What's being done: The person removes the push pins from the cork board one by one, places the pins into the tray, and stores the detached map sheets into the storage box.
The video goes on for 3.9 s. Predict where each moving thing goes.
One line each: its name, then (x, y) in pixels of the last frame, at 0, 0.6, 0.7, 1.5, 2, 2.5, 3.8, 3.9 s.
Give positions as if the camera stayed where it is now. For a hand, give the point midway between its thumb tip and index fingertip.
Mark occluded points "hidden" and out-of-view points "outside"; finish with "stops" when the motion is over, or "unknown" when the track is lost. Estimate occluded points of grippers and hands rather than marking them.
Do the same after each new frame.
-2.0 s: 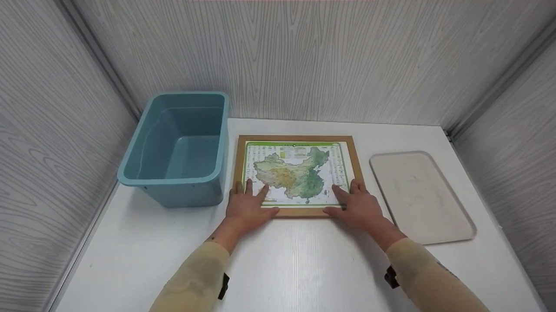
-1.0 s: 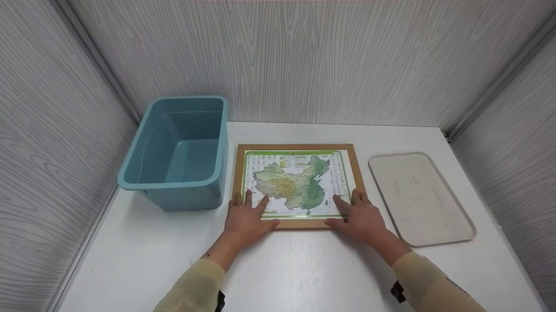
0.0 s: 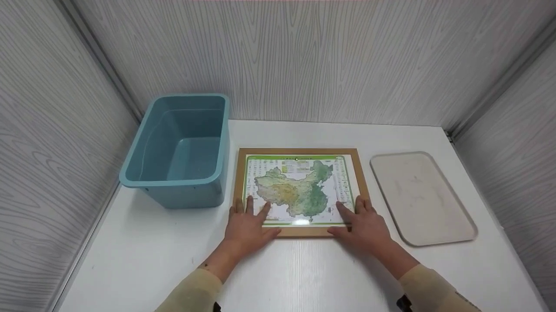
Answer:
left hand: (271, 211) (271, 211) (271, 211) (272, 204) (282, 190) (281, 192) unknown
right hand: (330, 211) (330, 211) (330, 211) (330, 210) (330, 210) (330, 211) (319, 176) (316, 171)

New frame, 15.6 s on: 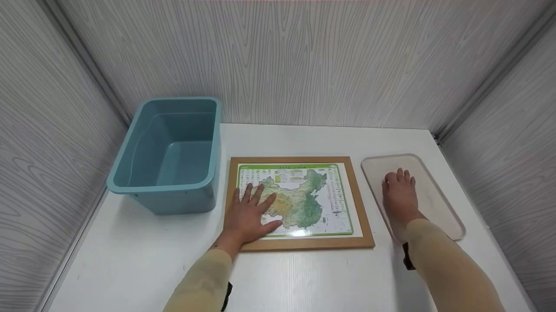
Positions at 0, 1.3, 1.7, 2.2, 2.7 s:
right hand: (381, 178) (376, 169) (365, 166) (344, 168) (328, 174)

